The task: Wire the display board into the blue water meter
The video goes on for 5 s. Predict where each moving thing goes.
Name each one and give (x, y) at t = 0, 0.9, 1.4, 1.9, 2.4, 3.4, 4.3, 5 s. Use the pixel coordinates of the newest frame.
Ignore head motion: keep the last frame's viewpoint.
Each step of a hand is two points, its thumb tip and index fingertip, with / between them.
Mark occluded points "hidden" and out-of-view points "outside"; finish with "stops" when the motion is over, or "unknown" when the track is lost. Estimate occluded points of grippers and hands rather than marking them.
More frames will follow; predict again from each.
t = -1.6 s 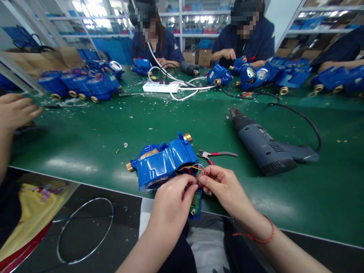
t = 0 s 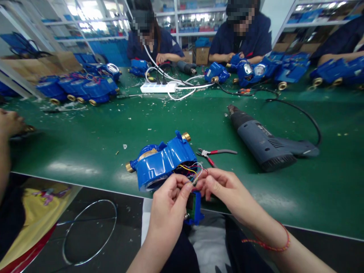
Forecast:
green LCD display board in blue holder: (194, 208) (195, 209) (194, 209) (192, 214) (189, 220) (189, 219) (189, 220) (189, 216)
bunch of thin colored wires: (195, 171) (195, 170) (192, 171) (193, 172) (190, 173) (188, 173) (187, 174) (184, 175)
left hand: (192, 182)/(191, 188) (197, 184)/(198, 187) (192, 182)/(191, 190) (194, 182)/(191, 190) (193, 180)/(189, 189) (194, 181)/(190, 191) (194, 185)/(191, 192) (187, 176)/(183, 185)
right hand: (200, 177)/(198, 184) (198, 179)/(202, 188) (218, 164)/(221, 181) (206, 166)/(210, 175) (198, 182)/(198, 183) (192, 183)/(193, 190) (193, 181)/(194, 187) (192, 185)/(192, 192)

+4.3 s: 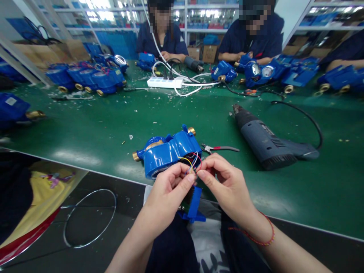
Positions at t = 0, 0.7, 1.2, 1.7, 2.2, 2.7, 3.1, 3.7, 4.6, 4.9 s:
green LCD display board in blue holder: (192, 204) (193, 200) (196, 199) (197, 197) (198, 198) (196, 197) (195, 198) (193, 200) stops
left hand: (199, 173)/(195, 180) (192, 165)/(188, 173) (190, 162)/(188, 174) (191, 163)/(188, 174) (192, 165)/(188, 175) (192, 163)/(185, 171) (193, 168)/(191, 168) (193, 166)/(190, 175) (196, 170)/(193, 176) (193, 171)/(192, 174)
right hand: (197, 171)/(198, 176) (196, 174)/(196, 181) (196, 171)/(197, 180) (198, 172)/(197, 180) (197, 171)/(195, 177) (197, 174)/(195, 173) (200, 170)/(200, 177) (194, 173)/(196, 180) (193, 178)/(194, 186) (192, 178)/(195, 184)

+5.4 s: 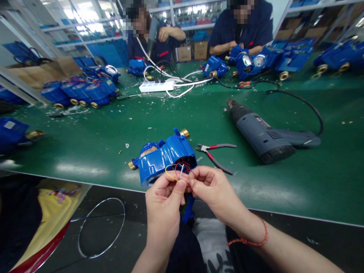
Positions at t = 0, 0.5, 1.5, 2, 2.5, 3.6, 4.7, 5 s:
bunch of thin colored wires: (181, 171) (180, 170) (191, 166) (190, 168) (189, 168) (184, 170) stops
left hand: (187, 176)/(187, 179) (188, 178)/(187, 180) (193, 182)/(193, 186) (191, 181)/(190, 188) (191, 175)/(197, 175) (185, 175)/(184, 181) (179, 175)/(181, 179) (184, 176)/(184, 181)
right hand: (187, 183)/(189, 187) (188, 185)/(187, 189) (193, 174)/(194, 178) (194, 175)/(196, 180) (190, 178)/(193, 185) (186, 181)/(190, 185) (193, 168)/(198, 178) (187, 177)/(192, 181)

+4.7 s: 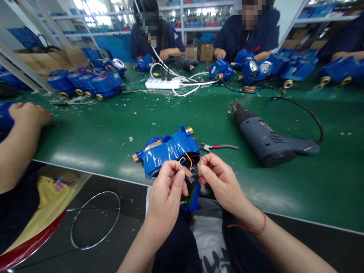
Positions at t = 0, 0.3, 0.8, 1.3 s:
green LCD display board in blue holder: (191, 196) (191, 198) (185, 194) (179, 195)
left hand: (184, 169)/(185, 174) (188, 170)/(188, 176) (167, 195)/(164, 193) (170, 196)/(173, 190)
right hand: (198, 164)/(201, 173) (192, 171)/(196, 176) (200, 160)/(201, 170) (206, 174)/(202, 175)

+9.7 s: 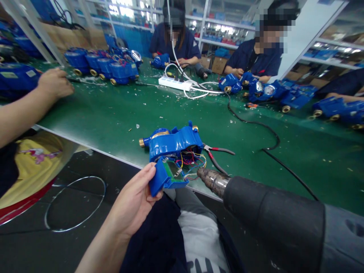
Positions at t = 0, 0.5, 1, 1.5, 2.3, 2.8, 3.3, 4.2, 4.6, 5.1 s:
green LCD display board in blue holder: (168, 176) (168, 175) (174, 178) (175, 178) (173, 179) (176, 176) (171, 178) stops
dark gray heat gun: hidden hidden (267, 161) (247, 145) stops
left hand: (155, 169)/(159, 168) (155, 169)/(160, 168) (165, 175)/(164, 179) (173, 176)/(170, 170) (175, 179)/(172, 172) (171, 178)/(172, 165) (167, 174)/(165, 167) (161, 174)/(161, 166) (163, 173)/(165, 165) (167, 175)/(165, 166)

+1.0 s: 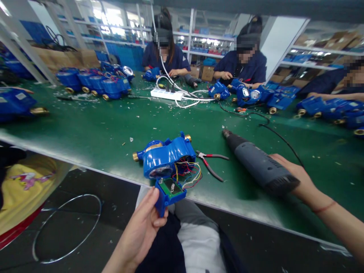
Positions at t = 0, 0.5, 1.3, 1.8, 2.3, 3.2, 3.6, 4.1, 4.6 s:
dark gray heat gun: (260, 164) (237, 151) stops
bunch of thin colored wires: (190, 173) (190, 173) (183, 171) (185, 169) (185, 173) (185, 173) (182, 169) (183, 174) (185, 172)
left hand: (161, 189)/(161, 192) (168, 189)/(165, 182) (171, 192)/(167, 185) (166, 192)/(167, 178) (162, 188)/(160, 180) (157, 188)/(157, 179) (158, 187)/(160, 178) (162, 189)/(160, 179) (163, 190)/(164, 180)
right hand: (267, 165)/(262, 162) (228, 177)/(219, 177) (185, 183)/(184, 187) (189, 181)/(187, 185) (205, 181)/(205, 189) (210, 171)/(207, 184) (186, 181)/(179, 186) (191, 172)/(190, 179) (187, 186)/(185, 187)

